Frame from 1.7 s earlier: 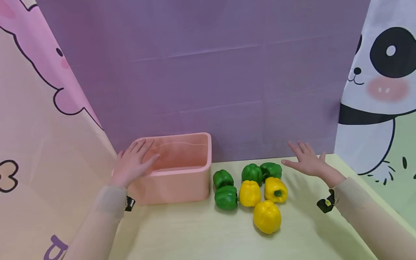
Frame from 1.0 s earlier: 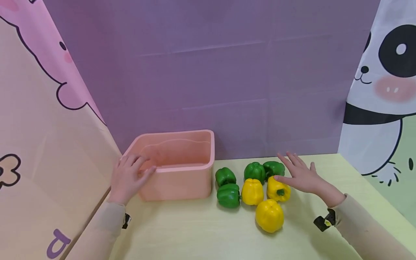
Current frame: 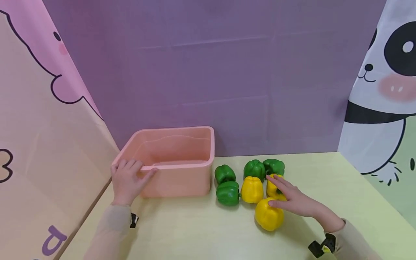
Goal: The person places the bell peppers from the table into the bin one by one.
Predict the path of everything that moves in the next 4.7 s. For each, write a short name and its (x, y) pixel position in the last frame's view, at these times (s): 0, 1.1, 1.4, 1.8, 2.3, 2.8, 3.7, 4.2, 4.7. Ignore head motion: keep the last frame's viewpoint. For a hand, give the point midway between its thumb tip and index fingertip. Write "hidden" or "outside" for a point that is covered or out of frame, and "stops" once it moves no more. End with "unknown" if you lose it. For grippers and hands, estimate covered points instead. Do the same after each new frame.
right hand: (261, 187) (259, 193) (255, 200) (253, 206) (251, 211) stops

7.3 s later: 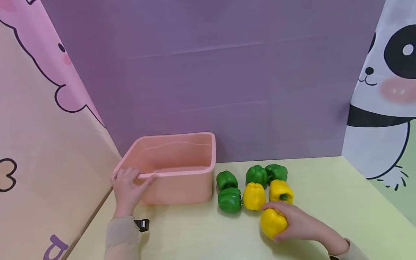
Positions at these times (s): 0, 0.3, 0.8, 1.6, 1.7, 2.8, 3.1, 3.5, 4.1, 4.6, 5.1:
yellow bell pepper: (275, 223) (274, 225) (275, 223) (275, 221) (275, 222) (272, 215) (271, 215) (269, 213) (265, 209) (261, 207) (255, 206)
right hand: (260, 221) (259, 222) (261, 220) (262, 219) (262, 219) (258, 214) (257, 213) (256, 212) (251, 208) (248, 205) (242, 205)

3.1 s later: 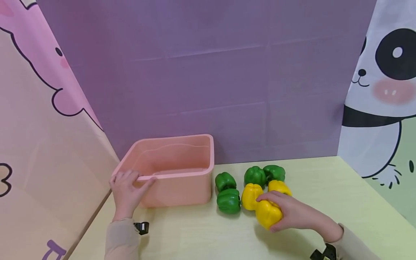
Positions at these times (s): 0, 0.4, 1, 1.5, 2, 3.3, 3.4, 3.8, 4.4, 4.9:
yellow bell pepper: (270, 214) (268, 213) (264, 209) (260, 207) (254, 206) (241, 196) (239, 195) (235, 192) (230, 185) (221, 176)
right hand: (256, 214) (255, 212) (250, 208) (247, 206) (241, 205) (229, 196) (228, 195) (223, 191) (217, 184) (209, 176)

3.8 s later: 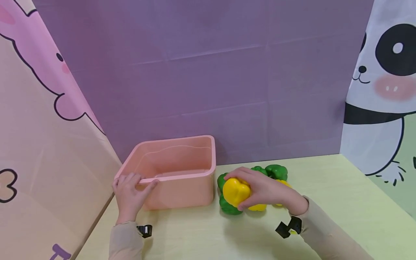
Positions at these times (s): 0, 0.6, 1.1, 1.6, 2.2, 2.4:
yellow bell pepper: (237, 192) (232, 185) (223, 177) (213, 167) (205, 158) (204, 156)
right hand: (225, 192) (219, 185) (211, 177) (202, 168) (195, 159) (194, 156)

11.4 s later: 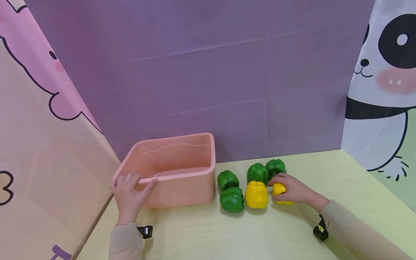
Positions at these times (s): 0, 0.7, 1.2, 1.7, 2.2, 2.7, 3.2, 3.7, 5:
yellow bell pepper: (283, 193) (284, 193) (280, 189) (278, 186) (276, 183) (274, 177) (267, 173) (264, 170) (253, 155)
right hand: (264, 190) (266, 190) (262, 187) (260, 184) (258, 182) (256, 175) (249, 171) (246, 168) (236, 155)

